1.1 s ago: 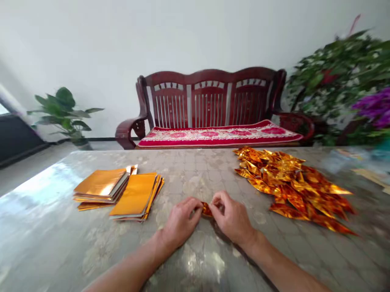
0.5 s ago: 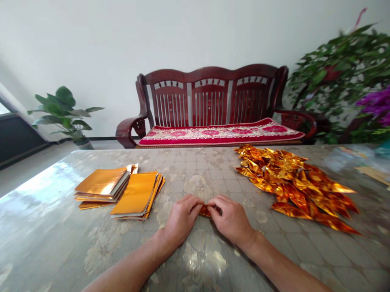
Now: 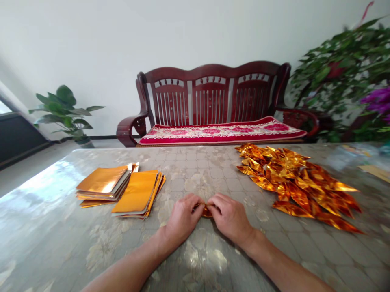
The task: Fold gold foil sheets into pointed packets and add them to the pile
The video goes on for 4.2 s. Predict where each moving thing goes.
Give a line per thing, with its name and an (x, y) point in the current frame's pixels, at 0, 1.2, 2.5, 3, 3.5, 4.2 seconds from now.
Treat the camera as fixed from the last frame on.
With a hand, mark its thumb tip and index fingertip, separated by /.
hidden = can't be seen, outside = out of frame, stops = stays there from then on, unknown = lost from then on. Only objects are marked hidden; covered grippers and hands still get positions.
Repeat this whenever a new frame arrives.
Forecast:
folded gold foil packet: (207, 212) (201, 204) (206, 202) (206, 200) (203, 205) (207, 207)
left hand: (201, 205)/(204, 210) (195, 197)/(199, 198) (199, 204)/(201, 208) (198, 202)/(201, 206) (200, 191)/(203, 196) (207, 198)/(197, 194)
right hand: (211, 205)/(209, 209) (219, 207)/(206, 204) (215, 205)/(209, 207) (215, 203)/(210, 206) (219, 203)/(210, 205) (211, 204)/(206, 205)

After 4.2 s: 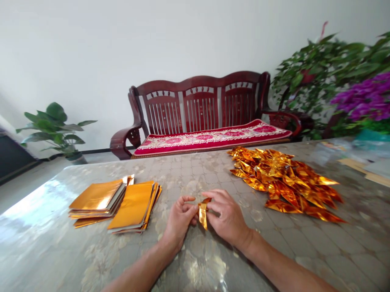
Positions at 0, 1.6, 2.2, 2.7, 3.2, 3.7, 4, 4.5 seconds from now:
folded gold foil packet: (203, 213) (196, 214) (202, 205) (202, 210) stops
left hand: (202, 204)/(193, 201) (200, 216)/(200, 210) (190, 211)/(194, 198) (195, 214)/(201, 215) (200, 215)/(204, 217) stops
right hand: (207, 209)/(202, 211) (220, 208)/(208, 205) (215, 205)/(209, 208) (210, 212)/(208, 214) (207, 215)/(203, 216) (207, 213)/(202, 214) (207, 212)/(202, 214) (206, 213)/(203, 219)

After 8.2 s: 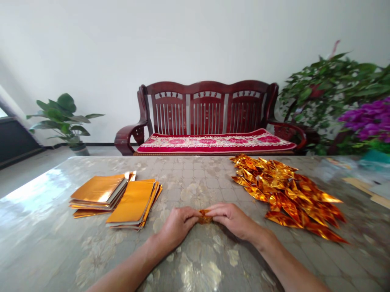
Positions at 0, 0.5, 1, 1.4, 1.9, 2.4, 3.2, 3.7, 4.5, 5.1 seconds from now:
left hand: (199, 218)/(205, 219) (198, 215)/(205, 216) (198, 215)/(201, 217) (197, 216)/(201, 218) (199, 217)/(201, 219) (199, 217)/(203, 219) (196, 215)/(198, 217) (193, 212)/(195, 214) (196, 214)/(198, 216) (200, 217)/(199, 228)
right hand: (210, 219)/(202, 218) (206, 218)/(199, 221) (207, 215)/(199, 215) (206, 217)/(199, 217) (205, 215)/(200, 218) (207, 216)/(201, 219) (205, 218)/(201, 213) (208, 221)/(199, 205) (208, 214)/(200, 211) (206, 215)/(203, 220)

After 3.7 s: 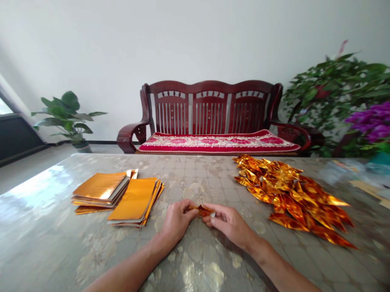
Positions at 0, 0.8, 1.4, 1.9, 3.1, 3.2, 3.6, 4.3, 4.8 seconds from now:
folded gold foil packet: (203, 211) (205, 214) (205, 215) (205, 219) (204, 212) stops
left hand: (195, 211)/(197, 214) (198, 214)/(200, 216) (202, 216)/(201, 228) (203, 219)/(201, 230) (199, 210)/(198, 221) (199, 209)/(198, 218) (194, 214)/(200, 212) (192, 214)/(196, 219) (197, 211)/(201, 216)
right hand: (210, 221)/(201, 205) (210, 214)/(202, 210) (209, 215)/(205, 220) (210, 217)/(207, 227) (209, 213)/(203, 217) (209, 213)/(202, 213) (212, 216)/(205, 202) (210, 220)/(206, 223) (212, 217)/(205, 220)

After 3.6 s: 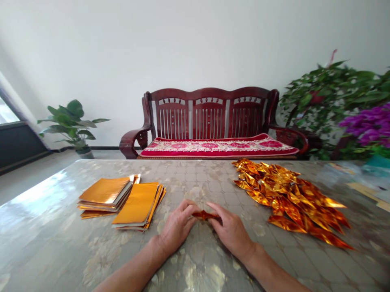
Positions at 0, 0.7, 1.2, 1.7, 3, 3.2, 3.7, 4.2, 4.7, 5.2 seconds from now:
folded gold foil packet: (204, 216) (203, 218) (204, 216) (204, 215) (205, 210) (206, 210) (204, 210) (209, 201) (220, 188) (225, 185)
left hand: (195, 217)/(201, 215) (194, 217)/(197, 223) (198, 215)/(202, 219) (196, 215)/(202, 213) (194, 214)/(201, 209) (195, 213)/(200, 211) (192, 212)/(197, 215) (191, 210)/(194, 199) (194, 210)/(200, 204) (196, 211)/(202, 210)
right hand: (213, 219)/(206, 205) (211, 222)/(207, 226) (212, 220)/(206, 223) (214, 218)/(204, 217) (222, 214)/(207, 206) (220, 212)/(208, 206) (217, 213)/(209, 215) (226, 205)/(215, 204) (231, 198)/(224, 194) (233, 194)/(228, 192)

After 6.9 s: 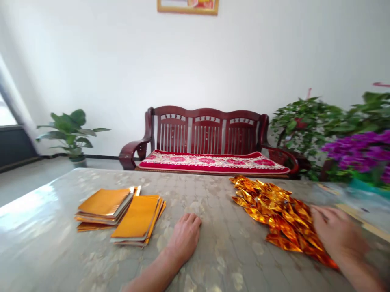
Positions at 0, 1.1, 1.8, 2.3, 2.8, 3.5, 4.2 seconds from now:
gold foil sheet: (138, 216) (138, 216) (143, 219) (166, 228) (197, 232) (208, 216) (206, 213)
left hand: (197, 227)/(201, 229) (150, 203)/(154, 199) (150, 203)/(150, 206) (176, 210)/(177, 216) (208, 248)/(206, 240) (189, 232)/(201, 224) (196, 227)/(194, 234)
right hand: (313, 209)/(306, 207) (213, 219)/(209, 220) (213, 220)/(208, 221) (213, 224)/(206, 211) (213, 228)/(207, 230) (212, 231)/(208, 235) (213, 224)/(215, 233)

